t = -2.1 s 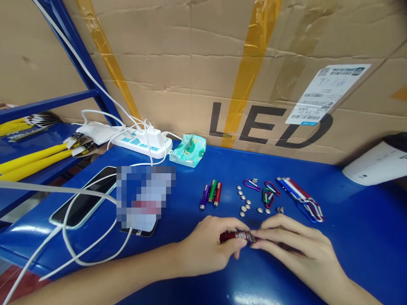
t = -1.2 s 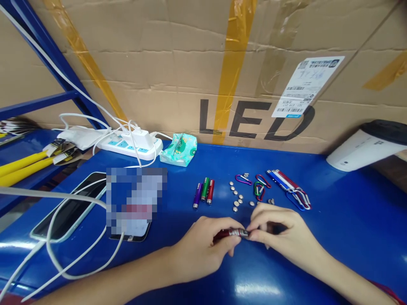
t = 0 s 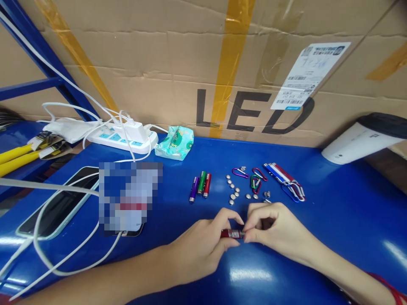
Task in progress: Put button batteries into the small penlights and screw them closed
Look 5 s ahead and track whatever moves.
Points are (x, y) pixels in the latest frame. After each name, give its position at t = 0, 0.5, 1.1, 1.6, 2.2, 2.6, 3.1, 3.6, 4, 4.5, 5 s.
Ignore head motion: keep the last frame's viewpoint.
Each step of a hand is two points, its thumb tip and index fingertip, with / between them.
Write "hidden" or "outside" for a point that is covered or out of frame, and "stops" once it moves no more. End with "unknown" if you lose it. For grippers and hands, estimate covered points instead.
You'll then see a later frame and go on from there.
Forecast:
red penlight body: (229, 234) (230, 227) (224, 218) (229, 229) (234, 238) (227, 222) (226, 216) (225, 215) (219, 211) (217, 209) (219, 204)
silver penlight end cap: (242, 235) (240, 227) (238, 219) (243, 230) (243, 239) (243, 222) (264, 191) hidden hidden hidden (268, 192)
silver penlight end cap: (266, 202) (266, 202) (266, 202) (266, 202) (266, 202) (266, 202) (266, 202) (265, 202) (264, 202) (263, 202) (270, 219)
left hand: (232, 239)/(241, 227) (232, 231)/(240, 229) (228, 220)/(235, 221) (231, 233)/(234, 237) (233, 234)/(233, 250) (231, 224)/(235, 223) (229, 218)/(236, 216) (229, 217)/(237, 216) (223, 210)/(230, 210) (222, 209)/(226, 207) (221, 205)/(228, 201)
right hand: (236, 236)/(245, 239) (233, 231)/(246, 236) (245, 225)/(239, 218) (254, 227)/(246, 232) (248, 231)/(246, 242) (245, 222)/(246, 228) (276, 186)/(270, 192) (259, 197)/(256, 196) (259, 196)/(255, 191) (258, 201)/(259, 204) (255, 224)/(255, 213)

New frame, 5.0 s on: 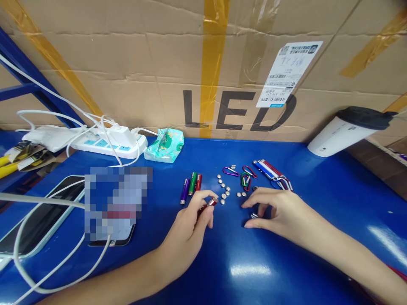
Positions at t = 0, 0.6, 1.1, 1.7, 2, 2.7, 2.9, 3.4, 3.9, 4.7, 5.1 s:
red penlight body: (207, 205) (203, 202) (200, 207) (207, 217) (209, 217) (214, 220) (214, 220) (215, 223) (221, 237) (222, 231) (219, 225)
silver penlight end cap: (254, 216) (239, 206) (237, 204) (236, 206) (232, 210) (234, 216) (236, 216) (234, 222) (237, 237) (233, 228) (231, 222)
left hand: (209, 206)/(217, 201) (208, 198)/(215, 195) (209, 201)/(215, 204) (219, 210)/(227, 214) (221, 215)/(226, 211) (225, 220)/(224, 221) (226, 222)/(222, 223) (228, 225)/(224, 231) (228, 241)/(220, 248) (228, 234)/(229, 229) (224, 228)/(233, 223)
right hand: (244, 221)/(244, 210) (244, 206)/(235, 206) (241, 204)/(236, 203) (240, 206)/(235, 206) (240, 210)/(233, 210) (238, 212)/(235, 215) (240, 212)/(238, 216) (236, 220)/(238, 227) (231, 232)/(239, 238) (229, 224)/(239, 235) (228, 222)/(235, 229)

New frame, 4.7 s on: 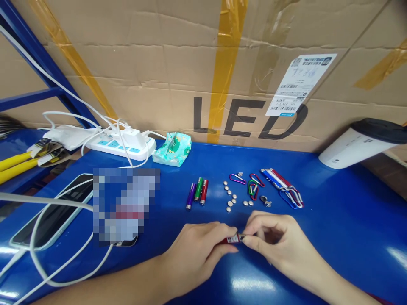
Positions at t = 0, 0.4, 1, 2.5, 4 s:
red penlight body: (229, 240) (226, 234) (222, 234) (230, 244) (221, 237)
left hand: (235, 244)/(236, 238) (231, 237)/(240, 232) (231, 237)/(240, 237) (231, 242)/(227, 255) (228, 239)/(236, 236)
right hand: (237, 234)/(246, 246) (236, 231)/(242, 239) (255, 237)/(241, 236) (233, 244)/(238, 245) (252, 238)/(238, 234)

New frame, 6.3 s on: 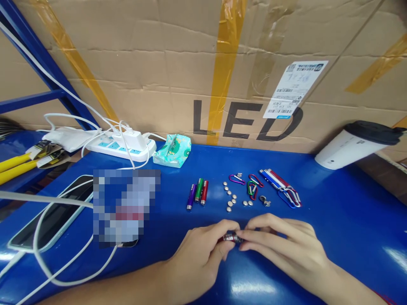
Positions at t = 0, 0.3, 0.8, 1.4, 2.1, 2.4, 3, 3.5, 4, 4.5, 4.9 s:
red penlight body: (228, 237) (229, 239) (229, 239) (227, 237) (232, 244) (231, 244) (228, 244) (227, 242) (231, 248) (229, 244) (228, 241)
silver penlight end cap: (238, 240) (239, 241) (240, 242) (239, 239) (241, 246) (241, 246) (238, 246) (239, 243) (240, 249) (238, 246) (238, 242)
left hand: (228, 240)/(240, 245) (228, 242)/(239, 245) (229, 240)/(241, 244) (228, 239)/(241, 241) (229, 242)/(239, 253) (228, 246)/(238, 251) (227, 245)/(229, 252) (227, 244)/(235, 243) (227, 248)/(239, 254) (228, 243)/(237, 249) (228, 240)/(238, 243)
right hand: (250, 242)/(238, 235) (250, 244)/(242, 239) (247, 244)/(243, 239) (250, 240)/(239, 236) (239, 243)/(243, 249) (235, 242)/(242, 248) (235, 244)/(241, 246) (234, 246)/(242, 247) (238, 248)/(243, 252) (230, 243)/(242, 251) (231, 246)/(243, 250)

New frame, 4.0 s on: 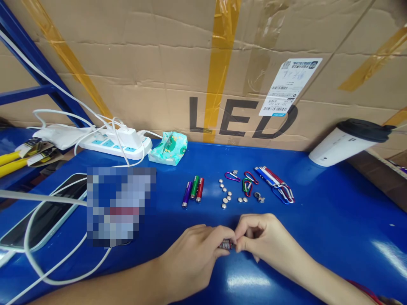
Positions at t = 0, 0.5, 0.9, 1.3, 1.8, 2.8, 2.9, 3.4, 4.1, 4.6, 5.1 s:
red penlight body: (225, 244) (223, 240) (222, 237) (221, 234) (221, 230) (225, 245) (225, 246) (225, 246) (225, 242) (219, 234) (227, 249)
silver penlight end cap: (234, 244) (231, 241) (231, 238) (231, 234) (232, 231) (235, 248) (236, 250) (235, 251) (236, 245) (234, 234) (238, 251)
left hand: (221, 243)/(233, 249) (222, 239)/(230, 244) (222, 236)/(231, 238) (222, 233)/(233, 235) (223, 230)/(232, 236) (221, 244)/(235, 248) (222, 245)/(235, 249) (223, 246)/(233, 252) (225, 244)/(233, 246) (225, 237)/(231, 233) (229, 250)/(246, 251)
right hand: (231, 243)/(236, 248) (224, 239)/(235, 246) (224, 242)/(236, 245) (225, 232)/(236, 242) (241, 235)/(234, 233) (234, 248)/(238, 252) (232, 252)/(238, 254) (231, 258)/(236, 252) (232, 255)/(237, 250) (233, 238)/(235, 236) (231, 254)/(240, 254)

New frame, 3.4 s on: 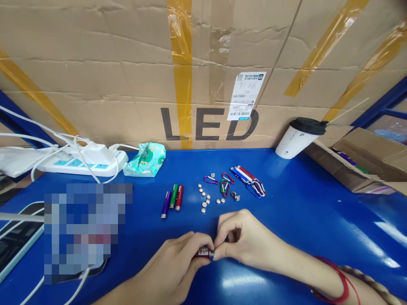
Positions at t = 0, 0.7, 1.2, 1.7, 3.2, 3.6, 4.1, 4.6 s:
red penlight body: (203, 252) (202, 248) (196, 241) (204, 254) (204, 245) (201, 245) (194, 235) (199, 242)
silver penlight end cap: (212, 254) (211, 248) (209, 238) (212, 253) (211, 247) (209, 244) (206, 234) (210, 242)
left hand: (201, 252)/(210, 255) (202, 249)/(210, 250) (202, 242)/(207, 237) (206, 255)/(220, 252) (199, 243)/(205, 251) (199, 242)/(205, 250) (199, 236)/(207, 238) (201, 242)/(205, 250)
right hand: (208, 262)/(213, 255) (208, 259)/(214, 253) (206, 242)/(211, 240) (205, 259)/(216, 256) (214, 243)/(215, 252) (206, 245)/(212, 252) (210, 244)/(209, 231) (218, 235)/(212, 243)

